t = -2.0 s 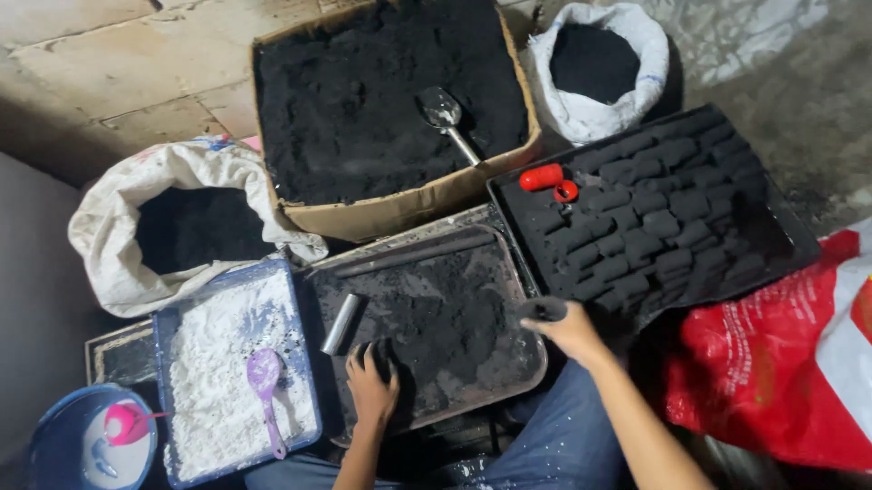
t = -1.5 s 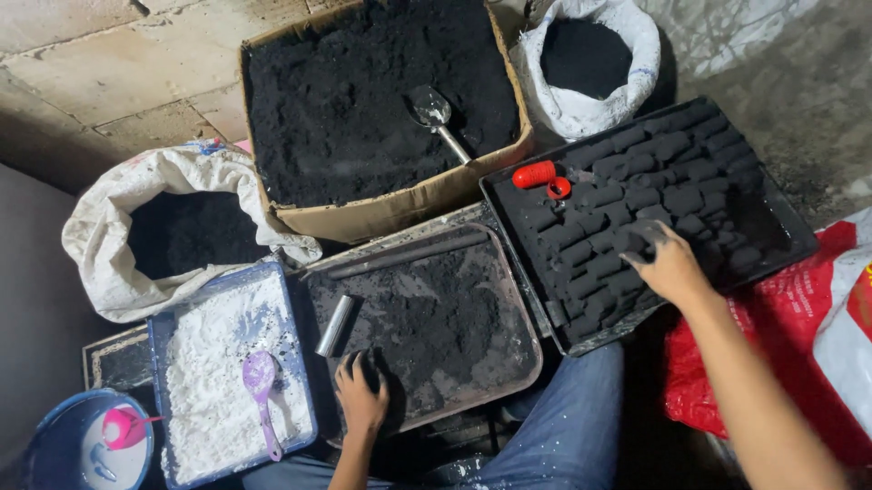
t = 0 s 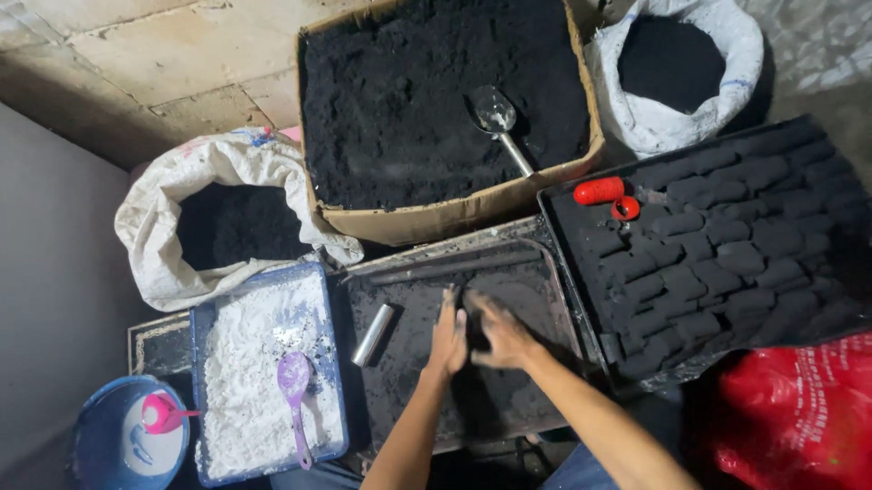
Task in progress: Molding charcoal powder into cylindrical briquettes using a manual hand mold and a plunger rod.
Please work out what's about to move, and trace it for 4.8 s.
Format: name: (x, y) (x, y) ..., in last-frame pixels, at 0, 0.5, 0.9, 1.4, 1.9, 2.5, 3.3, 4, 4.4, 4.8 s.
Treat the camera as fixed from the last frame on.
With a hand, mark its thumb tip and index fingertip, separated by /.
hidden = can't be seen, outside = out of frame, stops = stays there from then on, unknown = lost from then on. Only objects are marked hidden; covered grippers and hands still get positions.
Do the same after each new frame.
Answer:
small heap of charcoal powder: (471, 327) (465, 351) (457, 358) (480, 340) (467, 332) (476, 320) (457, 356) (488, 344) (466, 348) (466, 356)
left hand: (463, 305)/(454, 287) (465, 354)/(454, 328) (439, 352)/(438, 334) (469, 304)/(437, 280) (452, 302)/(424, 281) (474, 308)/(463, 278) (426, 352)/(420, 331) (455, 357)/(440, 328) (445, 356)/(445, 333) (440, 365)/(437, 344)
right hand: (468, 362)/(472, 313) (468, 346)/(466, 333) (460, 356)/(464, 338) (488, 337)/(493, 302) (471, 302)/(497, 271) (470, 285)/(470, 303) (456, 340)/(450, 297) (461, 363)/(450, 341) (467, 348)/(460, 326) (482, 326)/(487, 316)

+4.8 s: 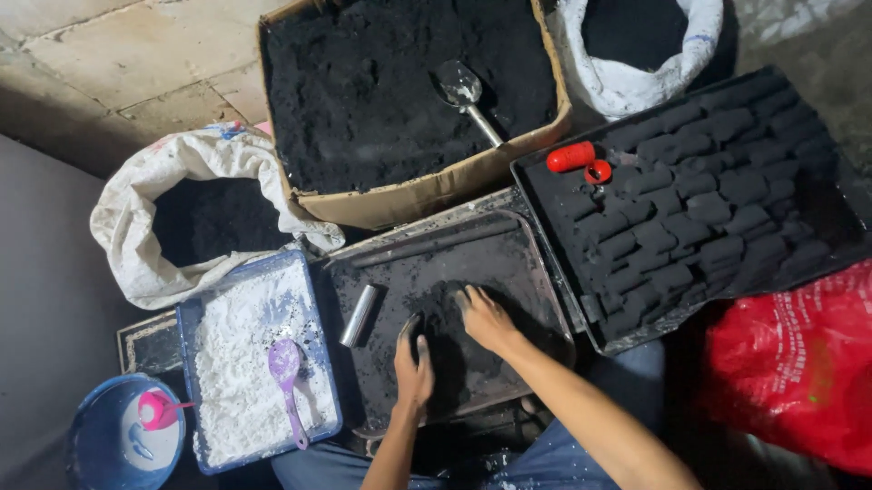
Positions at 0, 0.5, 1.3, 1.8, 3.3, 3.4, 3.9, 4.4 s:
small heap of charcoal powder: (447, 327) (453, 321) (462, 316) (461, 315) (453, 323) (451, 323) (443, 323) (450, 319)
left hand: (420, 336)/(418, 317) (445, 332)/(434, 306) (444, 322)/(441, 290) (431, 308)/(427, 302) (408, 339)/(410, 333) (405, 341)/(408, 334) (403, 340)/(403, 334) (411, 343)/(409, 336)
right hand: (460, 297)/(466, 288) (457, 338)/(457, 294) (455, 282)/(452, 271) (473, 287)/(485, 281) (470, 306)/(483, 295) (468, 305)/(469, 290) (449, 304)/(457, 292) (459, 313)/(459, 304)

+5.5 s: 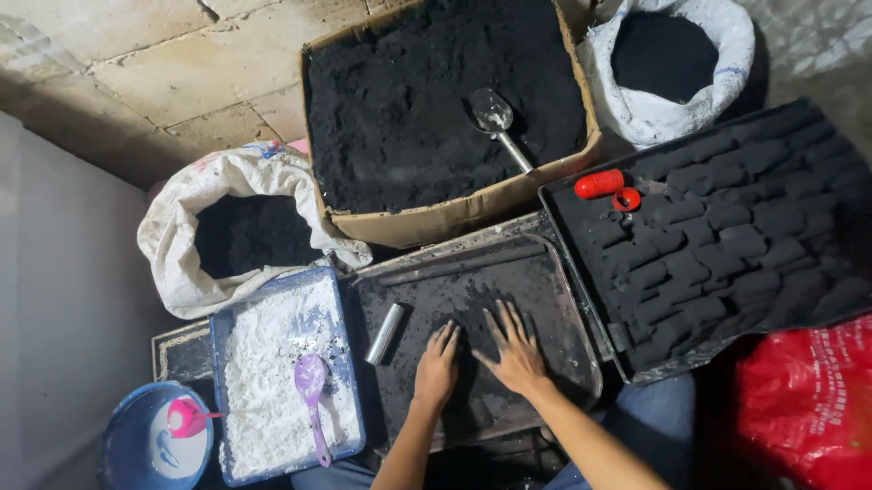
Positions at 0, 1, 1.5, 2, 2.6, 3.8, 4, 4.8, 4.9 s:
metal tube mold: (386, 333) (386, 333) (386, 333) (386, 333) (386, 333) (406, 338) (419, 351) (437, 352) (428, 371)
small heap of charcoal powder: (476, 340) (476, 338) (468, 340) (479, 337) (517, 317) (510, 320) (507, 313) stops
left hand: (445, 361)/(457, 328) (438, 362)/(430, 346) (433, 368)/(417, 353) (440, 365)/(415, 347) (498, 315)/(497, 289) (419, 353)/(393, 325) (439, 357)/(404, 333) (440, 371)/(424, 347) (442, 374)/(429, 348)
right hand: (473, 354)/(485, 309) (503, 347)/(509, 342) (483, 359)/(492, 354) (506, 345)/(529, 315) (512, 360)/(532, 315) (469, 386)/(456, 360) (486, 352)/(478, 320) (493, 324)/(500, 301) (495, 323)/(501, 303)

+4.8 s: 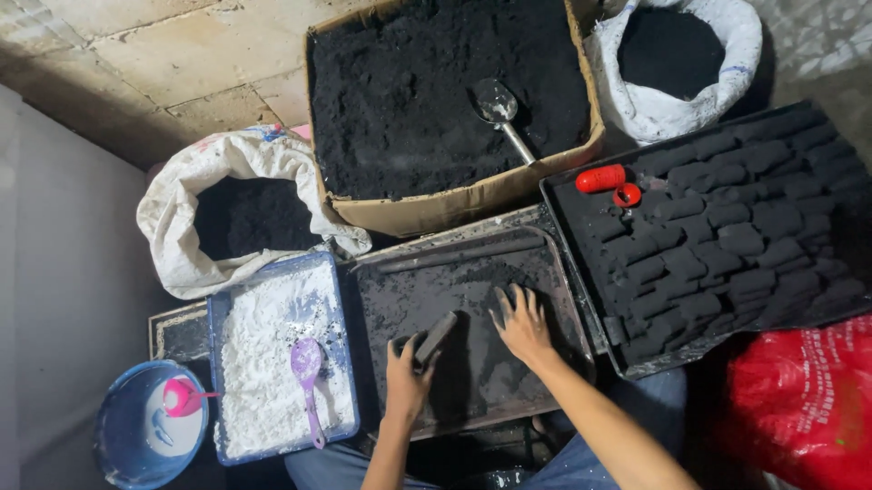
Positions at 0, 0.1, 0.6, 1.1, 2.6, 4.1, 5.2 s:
metal tube mold: (435, 339) (424, 357) (450, 350) stops
left hand: (436, 357)/(422, 333) (438, 360)/(427, 334) (456, 362)/(452, 333) (455, 363)/(444, 333) stops
right hand: (491, 313)/(498, 290) (493, 312)/(500, 292) (518, 308)/(511, 300) (483, 317)/(483, 301) (459, 357)/(459, 343) (458, 349)/(458, 347) (453, 356)/(455, 338)

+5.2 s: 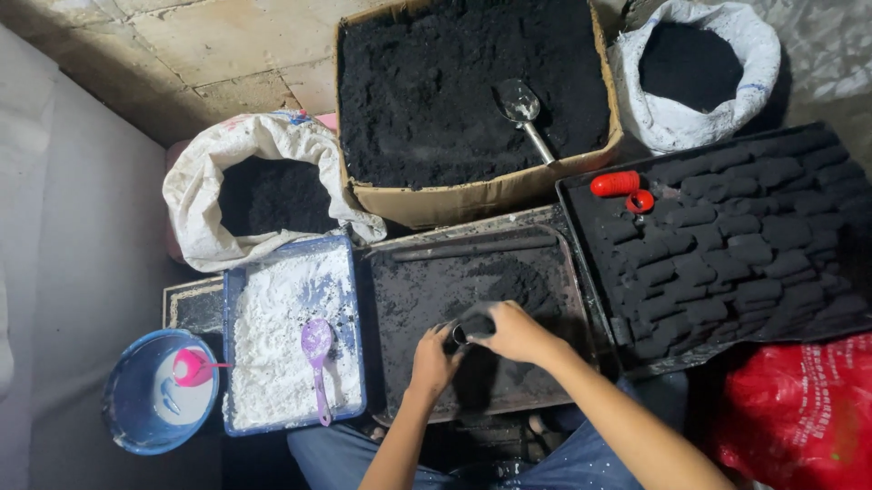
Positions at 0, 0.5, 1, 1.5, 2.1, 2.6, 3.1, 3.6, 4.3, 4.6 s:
dark plunger rod: (476, 248) (476, 248) (476, 248) (469, 246) (464, 238) (524, 294) (508, 299) (442, 321) (448, 327) (443, 318)
left hand: (465, 351)/(457, 324) (464, 351)/(456, 323) (463, 351)/(456, 324) (460, 355)/(453, 321) (456, 354)/(456, 319) (460, 355)/(456, 322) (458, 354)/(454, 321) (461, 352)/(455, 321) (481, 337)/(489, 327) (482, 335)/(486, 324)
right hand: (468, 340)/(470, 324) (473, 344)/(471, 323) (504, 326)/(504, 323) (466, 279)/(467, 252) (472, 249)/(467, 226) (520, 280)/(516, 309) (517, 284)/(496, 306) (434, 305)/(429, 323) (446, 350)/(452, 357) (441, 365)/(450, 351)

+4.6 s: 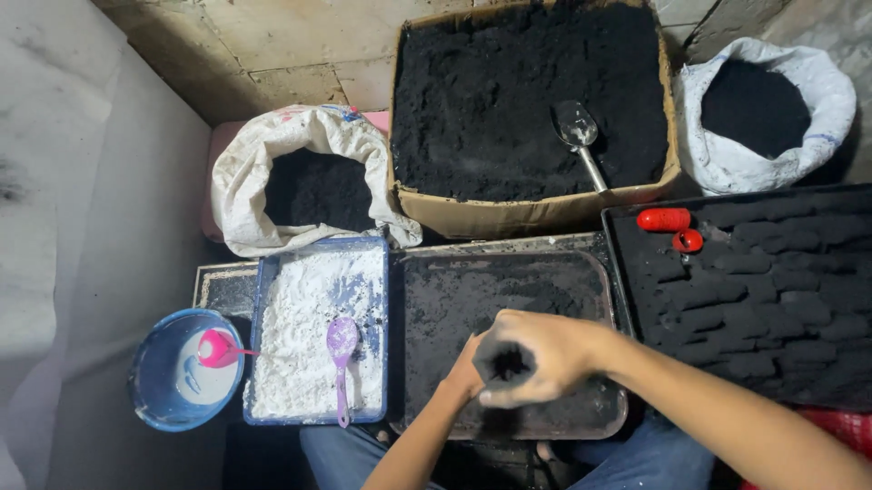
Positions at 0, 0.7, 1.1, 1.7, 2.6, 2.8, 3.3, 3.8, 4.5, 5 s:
dark plunger rod: (507, 362) hidden hidden hidden (536, 365) (525, 365) (524, 367) (520, 370) stops
left hand: (512, 364)/(514, 352) (510, 373)/(506, 364) (509, 379)/(498, 370) (515, 379)/(498, 375) (473, 369)/(462, 364) (467, 372)/(472, 355) (470, 362)/(471, 364) (456, 362)/(464, 362) (463, 363)/(466, 365) (440, 359)/(447, 391)
right hand: (488, 404)/(496, 388) (464, 361)/(503, 371) (478, 342)/(520, 377) (510, 354)/(514, 408) (527, 341)/(518, 359) (498, 355)/(505, 361) (491, 349)/(500, 373) (486, 352)/(501, 378) (492, 373)/(502, 377) (490, 368)/(490, 370)

